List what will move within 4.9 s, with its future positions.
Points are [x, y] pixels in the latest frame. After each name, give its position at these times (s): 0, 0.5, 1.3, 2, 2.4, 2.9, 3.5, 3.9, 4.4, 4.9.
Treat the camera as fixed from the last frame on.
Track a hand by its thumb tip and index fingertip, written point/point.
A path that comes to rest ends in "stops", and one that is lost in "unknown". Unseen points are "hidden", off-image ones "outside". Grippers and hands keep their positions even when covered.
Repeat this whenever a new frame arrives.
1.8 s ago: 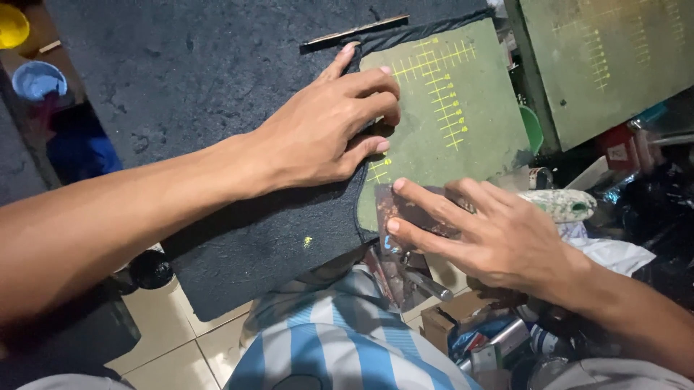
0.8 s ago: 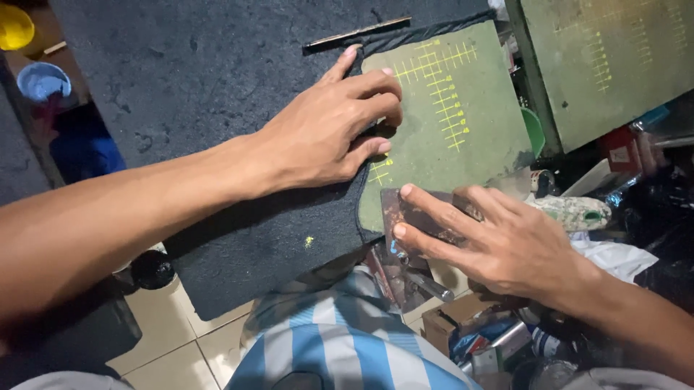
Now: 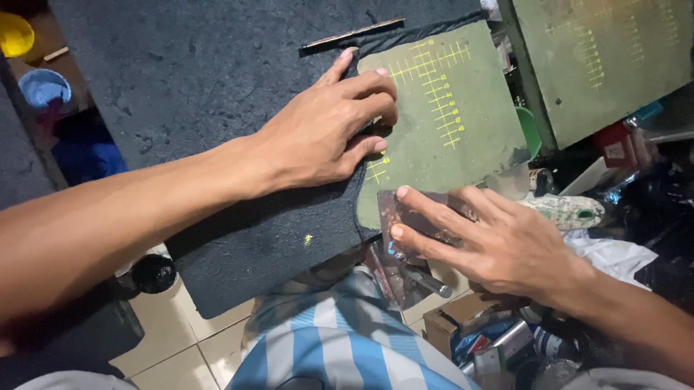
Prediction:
right hand: [456, 225]/[397, 227] [453, 224]/[399, 230] [454, 225]/[395, 230] [447, 216]/[390, 228] [452, 226]/[394, 226] [443, 223]/[390, 224] [449, 222]/[392, 225] [456, 222]/[391, 225] [447, 233]/[394, 227] [440, 232]/[393, 228]

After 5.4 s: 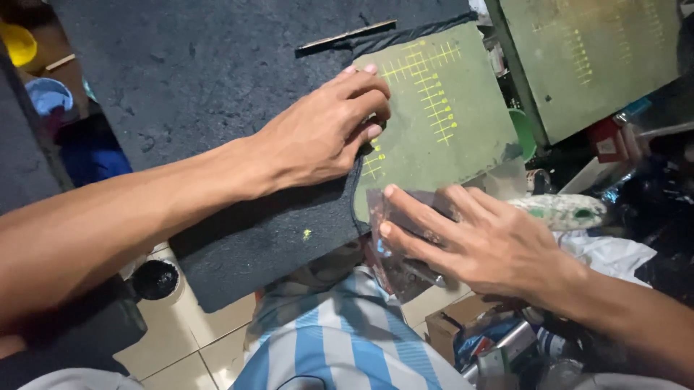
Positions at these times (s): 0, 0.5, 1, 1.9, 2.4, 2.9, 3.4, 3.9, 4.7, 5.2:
rusty metal scraper with white-green handle: [448, 211] [444, 211] [442, 208] [449, 212] [474, 219] [468, 215] [483, 180] [477, 172] [462, 200] [468, 187]
left hand: [378, 127]/[380, 124] [377, 124]/[380, 124] [381, 129]/[388, 123] [381, 107]/[391, 93] outside outside outside outside [321, 259]/[331, 258] [336, 232]/[379, 176]
right hand: [443, 226]/[386, 224] [429, 234]/[383, 229] [430, 223]/[380, 229] [433, 225]/[386, 234] [457, 232]/[443, 212] [448, 201]/[451, 189] [487, 177]/[494, 146] [484, 159]/[488, 133] [426, 254]/[415, 205] [424, 231]/[420, 182]

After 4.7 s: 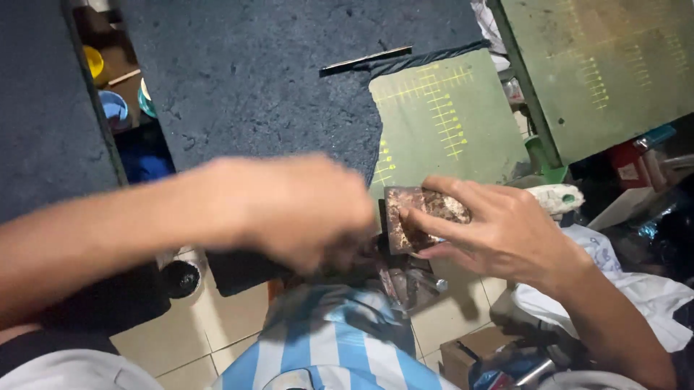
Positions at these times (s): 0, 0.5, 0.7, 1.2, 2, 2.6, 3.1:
rusty metal scraper with white-green handle: [453, 211] [456, 198] [449, 188] [449, 163] [430, 169] [437, 204] [429, 194]
left hand: [319, 255]/[329, 255] [335, 232]/[377, 186] [339, 227]/[377, 185] [342, 221]/[372, 188] [356, 181]/[378, 127] [341, 191]/[376, 176] [340, 195]/[365, 179]
right hand: [421, 261]/[408, 213] [418, 238]/[411, 191] [408, 222]/[406, 179] [409, 195]/[404, 155] [378, 198]/[383, 148] [411, 249]/[396, 207] [396, 247]/[388, 204]

